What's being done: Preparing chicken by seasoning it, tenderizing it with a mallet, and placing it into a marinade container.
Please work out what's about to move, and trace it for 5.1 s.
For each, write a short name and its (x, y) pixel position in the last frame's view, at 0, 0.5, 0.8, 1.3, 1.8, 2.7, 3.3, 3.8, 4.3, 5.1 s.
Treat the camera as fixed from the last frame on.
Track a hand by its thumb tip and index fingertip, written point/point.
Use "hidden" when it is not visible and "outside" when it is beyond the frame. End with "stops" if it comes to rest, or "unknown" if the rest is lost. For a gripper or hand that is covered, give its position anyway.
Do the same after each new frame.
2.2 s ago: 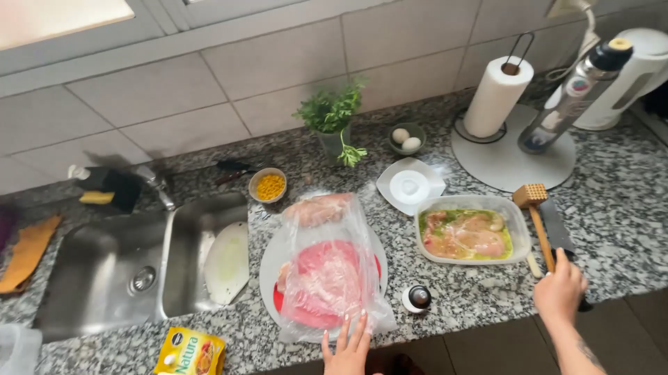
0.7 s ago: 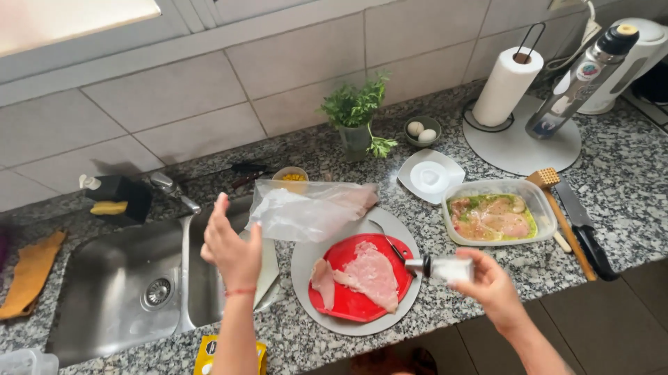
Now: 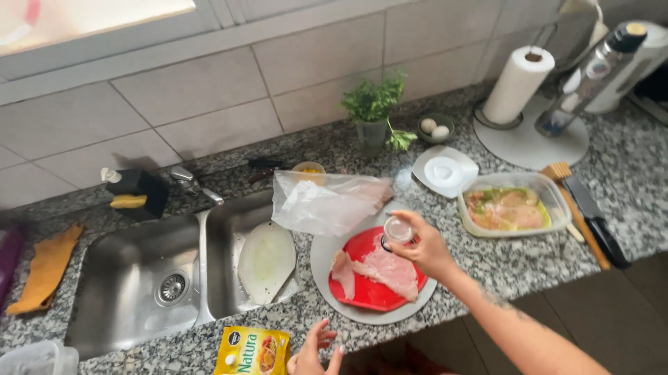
glass salt shaker: (396, 232) (404, 216) (408, 218) (424, 209) (390, 208) (450, 228) (420, 217) (416, 218) (424, 224) (413, 215)
left hand: (342, 347)/(327, 320) (357, 347)/(348, 327) (360, 350)/(353, 327) (371, 355)/(365, 339) (369, 355)/(364, 338) (379, 361)/(372, 340) stops
right hand: (388, 244)/(392, 214) (393, 231)/(408, 195) (397, 235)/(408, 194) (408, 224)/(418, 194) (377, 229)/(384, 192) (438, 246)/(447, 215) (407, 233)/(420, 200) (406, 235)/(414, 204) (413, 241)/(420, 210) (401, 232)/(413, 200)

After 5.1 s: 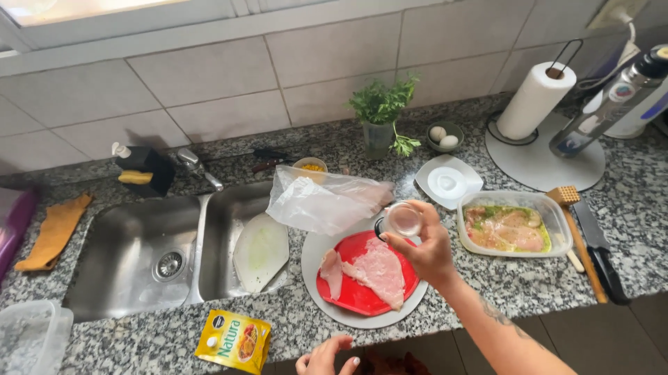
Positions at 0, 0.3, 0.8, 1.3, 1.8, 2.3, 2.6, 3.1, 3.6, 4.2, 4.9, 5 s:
glass salt shaker: (399, 222) (427, 233) (434, 254) (406, 236) (422, 225) (454, 225) (473, 240) (473, 243) (476, 242) (478, 249) stops
large flattened chicken fillet: (379, 270) (379, 270) (379, 270) (379, 270) (379, 270) (379, 270) (382, 265) (385, 260) (381, 253) (378, 250) (410, 252) (408, 259)
left hand: (355, 359)/(352, 342) (352, 360)/(350, 341) (354, 359)/(353, 341) (353, 362)/(352, 345) (355, 360)/(352, 347) (383, 319)/(382, 306) (399, 300)/(395, 294) (388, 297)/(395, 295) (397, 277)/(396, 281) (369, 244)/(371, 246) (402, 237)/(401, 237) (383, 247)/(384, 247)
right hand: (385, 238)/(402, 207) (413, 248)/(432, 217) (421, 272)/(438, 238) (391, 256)/(409, 218) (407, 243)/(429, 206) (450, 231)/(468, 206) (497, 234)/(484, 234) (497, 236)/(479, 234) (498, 234)/(478, 232) (501, 241)/(479, 240) stops

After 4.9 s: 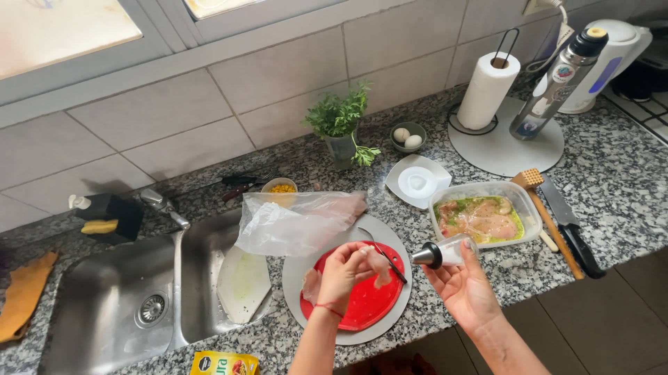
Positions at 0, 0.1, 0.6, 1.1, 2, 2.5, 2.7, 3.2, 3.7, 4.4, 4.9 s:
glass salt shaker: (445, 253) (440, 252) (373, 239) (392, 243) (337, 244) (344, 251) (349, 250) (377, 239) (358, 237) (398, 267) (399, 275)
large flattened chicken fillet: (376, 265) (377, 270) (355, 282) (357, 280) (356, 288) stops
left hand: (368, 249)/(368, 249) (352, 261)/(354, 261) (358, 316)/(367, 301) (368, 304)/(374, 294) (353, 338)/(353, 305) (346, 324)/(349, 288) (346, 320)/(353, 286) (354, 325)/(361, 301) (360, 331)/(368, 303) (369, 343)/(375, 315) (371, 346)/(375, 315)
right hand: (461, 244)/(445, 246) (459, 243)/(443, 242) (361, 254)/(375, 225) (376, 260)/(389, 229) (324, 262)/(336, 227) (327, 272)/(343, 235) (333, 272)/(347, 233) (361, 256)/(378, 224) (342, 256)/(359, 219) (380, 287)/(398, 248) (381, 298)/(398, 255)

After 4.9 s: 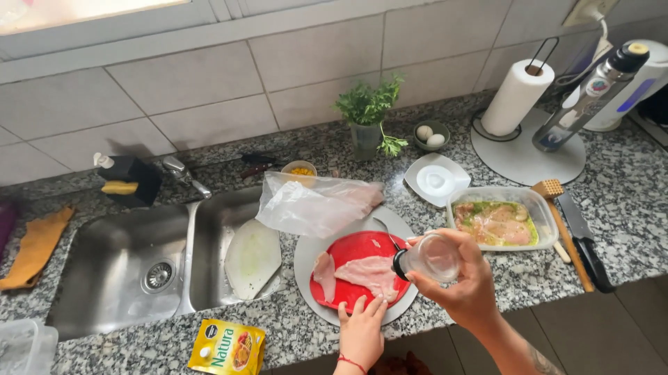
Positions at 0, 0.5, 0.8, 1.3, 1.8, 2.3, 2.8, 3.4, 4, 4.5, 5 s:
glass salt shaker: (429, 259) (425, 227) (408, 224) (387, 229) (427, 232) (445, 248) (457, 284) stops
large flattened chicken fillet: (371, 274) (371, 274) (371, 274) (371, 274) (375, 274) (379, 275) (394, 266) (374, 241) (442, 197) (510, 186) (522, 217)
black-handled fork: (392, 240) (392, 240) (392, 240) (392, 240) (392, 240) (392, 240) (392, 240) (422, 230) outside outside outside
left hand: (379, 333)/(386, 303) (376, 331)/(384, 303) (376, 330)/(383, 299) (353, 313)/(353, 284) (345, 275)/(343, 271) (356, 276)/(353, 275) (383, 254)/(383, 253) (367, 229)/(368, 228) (426, 188)/(428, 184) (505, 174)/(500, 170) (499, 229)/(508, 234)
right hand: (412, 278)/(432, 238) (409, 241)/(431, 208) (392, 242)/(413, 206) (371, 249)/(390, 209) (408, 249)/(430, 215) (471, 235)/(441, 240) (468, 287)/(466, 279) (407, 260)/(408, 252) (571, 221)/(534, 210) (586, 225)/(564, 217) (621, 224)/(591, 210)

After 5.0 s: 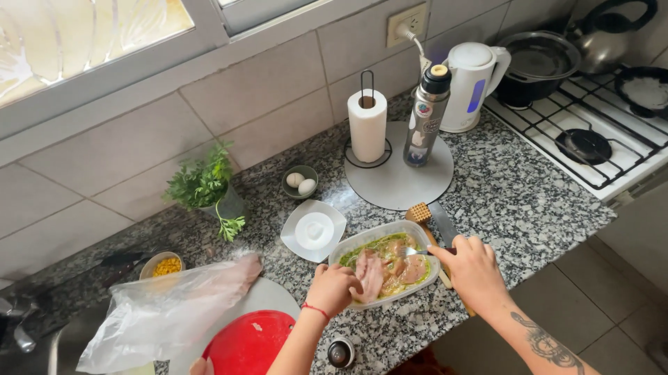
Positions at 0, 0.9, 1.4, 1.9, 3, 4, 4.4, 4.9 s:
large flattened chicken fillet: (367, 276) (353, 262) (353, 262) (357, 255) (362, 270) (353, 265) (370, 256) (373, 256)
black-handled fork: (423, 251) (350, 260) (352, 280) (350, 244) (369, 258) (366, 271) (391, 247) (402, 261)
left hand: (351, 293)/(361, 296) (336, 291)/(343, 285) (341, 288)/(339, 286) (340, 286)/(332, 287) (339, 298)/(316, 259) (341, 293)/(335, 287) stops
right hand: (459, 258)/(433, 247) (397, 266)/(369, 251) (397, 279)/(375, 271) (387, 250)/(370, 240) (403, 255)/(390, 256) (405, 272)/(375, 265) (420, 254)/(405, 243) (429, 270)/(414, 256)

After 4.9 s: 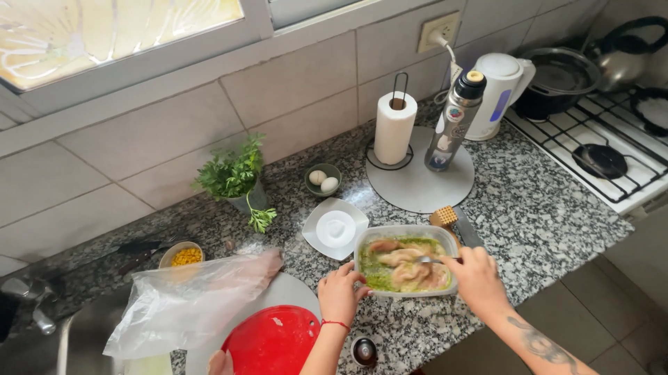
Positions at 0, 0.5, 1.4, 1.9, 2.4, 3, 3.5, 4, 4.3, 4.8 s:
large flattened chicken fillet: (400, 256) (374, 266) stops
small chicken piece: (220, 364) (220, 364) (220, 364) (220, 364) (220, 364) (220, 364) outside outside (239, 339) (267, 355)
black-handled fork: (436, 260) (444, 269) (456, 253) (466, 255) (456, 270) (439, 277) stops
plastic container of marinade: (407, 262) (408, 263) (394, 262) (375, 271) (388, 257) stops
black-handled kitchen knife: (470, 232) (470, 232) (470, 232) (470, 232) (470, 232) (470, 232) (470, 232) (470, 232) (470, 232) (475, 265)
left hand: (370, 290)/(363, 284) (370, 291)/(362, 284) (367, 297)/(360, 292) (348, 308)/(341, 305) (371, 310)/(351, 281) outside/(128, 374) (207, 367)/(204, 367) outside (230, 355)/(229, 352) (245, 363)/(233, 346)
right hand: (460, 272)/(444, 258) (470, 276)/(452, 266) (485, 266)/(465, 253) (498, 271)/(482, 256) (469, 286)/(465, 265) (314, 319)/(309, 298) (313, 361)/(312, 345) (454, 346)/(453, 334) (479, 306)/(479, 289) (487, 281)/(499, 272)

